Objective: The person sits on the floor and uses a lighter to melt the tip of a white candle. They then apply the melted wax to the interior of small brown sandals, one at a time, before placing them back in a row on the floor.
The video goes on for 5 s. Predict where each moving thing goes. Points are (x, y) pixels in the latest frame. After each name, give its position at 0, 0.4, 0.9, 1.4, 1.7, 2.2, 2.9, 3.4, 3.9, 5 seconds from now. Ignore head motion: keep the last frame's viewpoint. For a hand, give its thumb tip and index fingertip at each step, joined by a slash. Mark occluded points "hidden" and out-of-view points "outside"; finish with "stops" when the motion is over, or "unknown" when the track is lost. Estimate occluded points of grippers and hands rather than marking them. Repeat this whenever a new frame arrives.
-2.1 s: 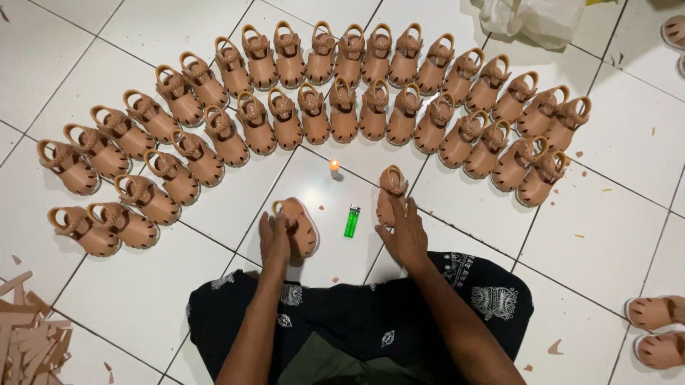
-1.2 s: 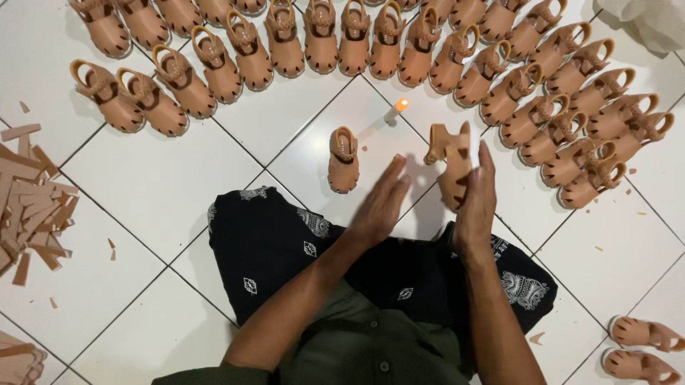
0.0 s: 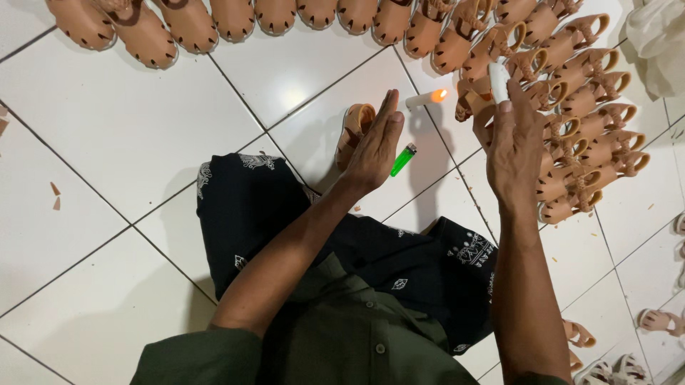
small brown sandal: (484, 98) (473, 86) (475, 87) (476, 82) (474, 86) (478, 76) (485, 83) (477, 87) (419, 188) (458, 217)
left hand: (397, 115)/(393, 92) (397, 115)/(392, 90) (398, 112)/(392, 87) (397, 111)/(388, 88) (395, 114)/(385, 90) (396, 114)/(386, 90) (393, 116)/(384, 92) (402, 122)/(388, 97) (432, 218)/(423, 212) (452, 242)/(457, 181)
right hand: (508, 101)/(507, 82) (488, 85)/(501, 67) (494, 84)/(504, 68) (501, 83)/(504, 70) (489, 84)/(501, 66) (462, 104)/(501, 64) (474, 108)/(510, 69) (463, 113)/(504, 66) (440, 193)/(435, 181) (462, 232)/(472, 195)

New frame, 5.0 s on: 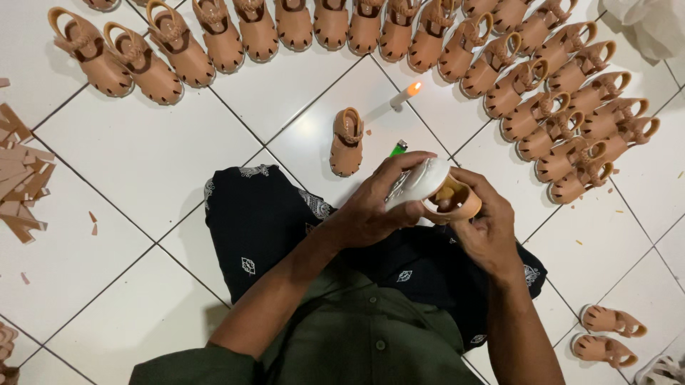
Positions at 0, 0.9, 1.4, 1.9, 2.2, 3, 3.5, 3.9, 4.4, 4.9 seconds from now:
small brown sandal: (433, 190) (444, 185) (441, 183) (439, 179) (408, 178) (428, 189) (444, 193) (465, 206) (464, 204) (487, 218)
small brown sandal: (347, 142) (347, 142) (347, 142) (347, 142) (347, 142) (345, 139) (350, 155) (383, 167) (394, 169) (396, 183)
left hand: (419, 206)/(429, 157) (435, 196)/(440, 158) (432, 190)/(435, 163) (434, 183)/(432, 156) (397, 140)/(424, 165) (368, 161)/(337, 126) (340, 172)/(340, 139) (381, 187)/(372, 161) (391, 201)/(381, 170) (395, 199)/(395, 171)
right hand: (443, 206)/(449, 171) (447, 181)/(446, 173) (435, 184)/(438, 179) (439, 173)/(435, 181) (461, 161)/(446, 151) (423, 203)/(437, 177) (458, 201)/(457, 178) (477, 216)/(476, 200) (461, 225)/(479, 204) (496, 235)/(511, 218)

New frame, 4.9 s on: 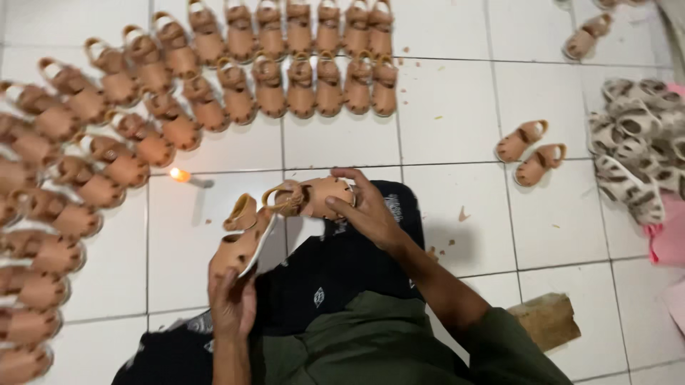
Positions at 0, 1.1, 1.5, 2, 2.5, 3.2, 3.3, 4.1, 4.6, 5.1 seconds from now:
small brown sandal: (312, 199) (284, 244) (317, 228) (450, 148) (518, 98) (504, 95) stops
small brown sandal: (242, 240) (211, 237) (273, 189) (471, 97) (527, 54) (513, 57) stops
small brown sandal: (520, 141) (520, 141) (520, 141) (520, 141) (520, 141) (521, 148) (518, 144) (356, 267) (314, 314) (314, 312)
small brown sandal: (539, 165) (539, 165) (539, 165) (539, 165) (539, 165) (541, 168) (528, 169) (416, 198) (385, 260) (383, 262)
left hand: (234, 262)/(227, 237) (194, 237)/(235, 207) (275, 185)/(286, 178) (366, 165)/(351, 138) (348, 201)/(334, 165) (350, 197)/(333, 161) (352, 183)/(339, 167) (337, 230)/(368, 229) (332, 250)/(342, 224) (332, 246)/(344, 267)
right hand: (332, 202)/(335, 176) (296, 244)/(299, 210) (322, 243)/(318, 203) (455, 133)/(469, 126) (521, 78)/(533, 65) (521, 150)/(532, 143) (523, 145)/(528, 138) (405, 226)/(439, 173) (403, 270)/(368, 225) (375, 314)/(363, 297)

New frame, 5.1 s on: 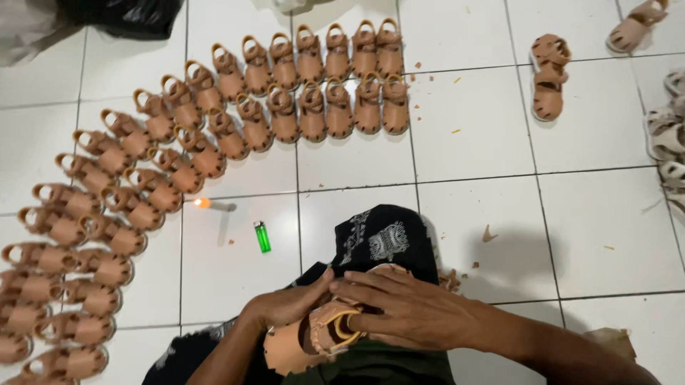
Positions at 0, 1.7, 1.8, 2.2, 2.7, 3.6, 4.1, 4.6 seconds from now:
small brown sandal: (310, 337) (551, 50) (551, 50) (551, 50) hidden hidden hidden hidden
small brown sandal: (383, 287) (546, 93) stops
small brown sandal: (390, 48) (392, 58) (397, 58) (407, 73) (308, 203) (289, 213) stops
small brown sandal: (395, 104) (395, 104) (395, 104) (408, 117) (333, 217) (281, 288) (287, 232) (221, 177)
right hand: (371, 342)/(356, 324) (387, 84)/(394, 55) (398, 87)/(400, 54) (392, 97)/(406, 79) (338, 209)/(322, 200) (280, 273)/(272, 279) (287, 230)/(283, 211) (217, 177)/(220, 155)

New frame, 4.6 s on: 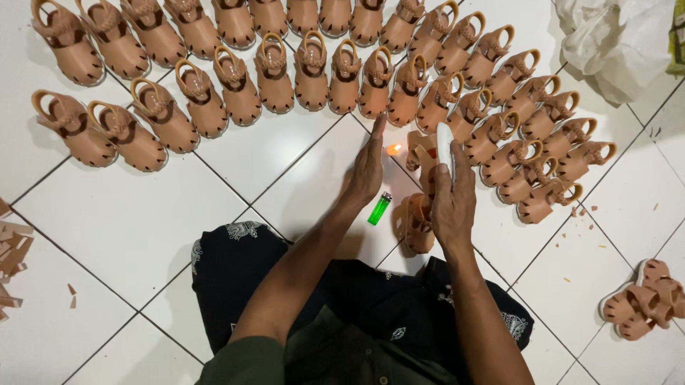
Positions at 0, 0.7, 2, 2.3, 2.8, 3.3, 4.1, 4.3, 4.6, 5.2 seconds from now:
small brown sandal: (431, 158) (428, 143) (445, 144) (427, 138) (423, 139) (425, 140) (383, 219) (385, 220) (391, 269) (408, 251)
left hand: (379, 128)/(386, 104) (385, 131)/(392, 106) (378, 134)/(388, 111) (375, 133)/(386, 111) (378, 135)/(387, 112) (376, 134)/(386, 111) (396, 250)/(390, 217) (401, 245)/(384, 220) (372, 245)/(399, 240) (412, 277)/(409, 233)
right hand: (445, 166)/(456, 144) (435, 148)/(448, 129) (424, 168)/(464, 129) (414, 161)/(445, 123) (414, 161)/(441, 122) (418, 161)/(441, 123) (416, 229)/(418, 216) (412, 225)/(401, 225) (426, 247)/(409, 246) (423, 265)/(426, 238)

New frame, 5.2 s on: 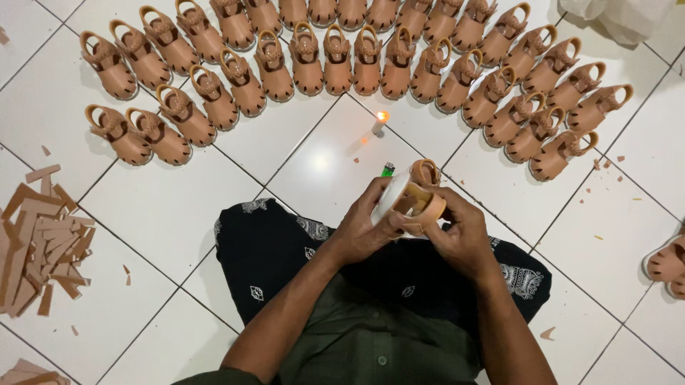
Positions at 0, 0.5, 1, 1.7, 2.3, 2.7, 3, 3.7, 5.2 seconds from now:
small brown sandal: (425, 176) (425, 176) (425, 176) (425, 176) hidden hidden hidden (427, 187) (423, 111)
small brown sandal: (408, 206) (418, 207) (412, 201) (371, 228) (400, 192) (402, 196) (403, 198) (336, 185) (315, 188)
left hand: (399, 215)/(404, 186) (404, 220)/(415, 184) (407, 212)/(409, 182) (359, 170)/(410, 210) (386, 203)/(371, 156) (391, 207)/(376, 159) (388, 206)/(376, 163) (331, 193)/(316, 169) (367, 97)/(368, 80)
right hand: (419, 214)/(420, 189) (417, 196)/(420, 195) (412, 203)/(417, 198) (423, 234)/(418, 202) (421, 219)/(415, 203) (417, 217)/(411, 205) (421, 220)/(413, 213) (420, 211)/(429, 197) (442, 111)/(444, 97)

